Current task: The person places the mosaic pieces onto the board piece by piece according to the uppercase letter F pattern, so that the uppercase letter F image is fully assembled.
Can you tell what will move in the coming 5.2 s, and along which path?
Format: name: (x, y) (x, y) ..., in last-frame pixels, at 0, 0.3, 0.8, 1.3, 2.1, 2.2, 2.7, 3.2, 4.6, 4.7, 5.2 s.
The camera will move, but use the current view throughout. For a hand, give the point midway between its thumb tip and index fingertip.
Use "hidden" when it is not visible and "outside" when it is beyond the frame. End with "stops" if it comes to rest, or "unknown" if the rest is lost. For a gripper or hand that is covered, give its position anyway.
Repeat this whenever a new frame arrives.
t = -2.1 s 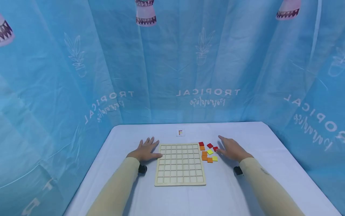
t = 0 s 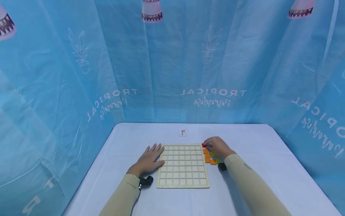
red square mosaic tile: (204, 145) (205, 145) (204, 143) (191, 147) (175, 152) stops
red square mosaic tile: (213, 147) (213, 147) (213, 147) (213, 147) (213, 147) (213, 147) (213, 147) hidden (214, 145) (213, 145) (201, 143)
right hand: (201, 147) (201, 146) (199, 145) (187, 147) (172, 152) (172, 152) (172, 152) (186, 143) (206, 147) (206, 147) (194, 144)

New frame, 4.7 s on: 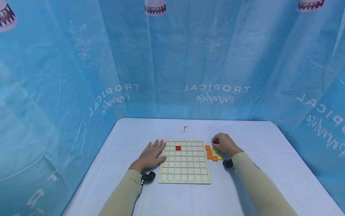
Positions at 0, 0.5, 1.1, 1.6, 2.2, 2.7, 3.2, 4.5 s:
red square mosaic tile: (216, 142) (203, 139) (188, 144) (184, 147) stops
right hand: (208, 144) (196, 140) (181, 146) (177, 148) (178, 148) (192, 143) (213, 142) (215, 146)

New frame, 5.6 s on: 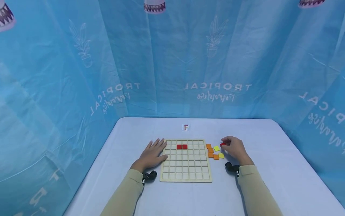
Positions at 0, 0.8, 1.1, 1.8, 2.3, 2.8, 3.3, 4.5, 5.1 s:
red square mosaic tile: (223, 145) (205, 145) (197, 146) (190, 146) stops
right hand: (217, 144) (199, 143) (192, 144) (185, 145) (188, 143) (203, 140) (187, 145) (202, 140) (215, 145)

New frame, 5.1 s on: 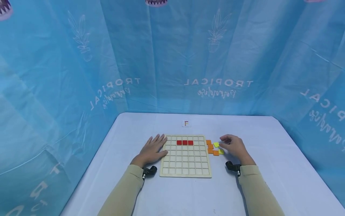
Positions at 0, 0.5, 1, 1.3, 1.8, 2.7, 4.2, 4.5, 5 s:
orange square mosaic tile: (209, 142) (209, 142) (209, 142) (209, 142) (209, 142) (202, 140) (179, 147) stops
right hand: (215, 142) (208, 144) (203, 141) (203, 141) (203, 141) (196, 139) (173, 146) (173, 146) (182, 143)

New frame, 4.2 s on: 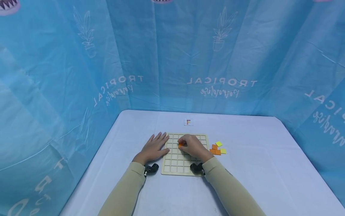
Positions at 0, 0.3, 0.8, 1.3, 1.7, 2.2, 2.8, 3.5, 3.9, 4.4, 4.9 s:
orange square mosaic tile: (215, 147) (215, 147) (215, 147) (215, 147) (215, 147) (215, 146) (215, 146) (214, 144) (205, 142) (190, 145) (182, 150)
right hand: (175, 144) (175, 144) (185, 142) (204, 139) (210, 144) (209, 145) (209, 144) (208, 143) (200, 141) (185, 144) (178, 149)

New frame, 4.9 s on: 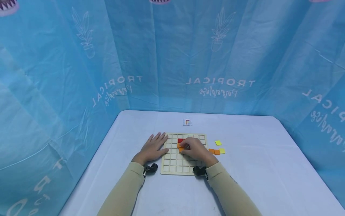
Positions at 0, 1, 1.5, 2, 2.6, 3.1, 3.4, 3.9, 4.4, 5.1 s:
orange square mosaic tile: (212, 151) (212, 151) (212, 151) (212, 151) (211, 151) (212, 149) (209, 146) (201, 146) (193, 149) (184, 154)
right hand: (177, 149) (174, 150) (194, 144) (206, 149) (206, 150) (206, 148) (204, 145) (195, 145) (187, 148) (178, 153)

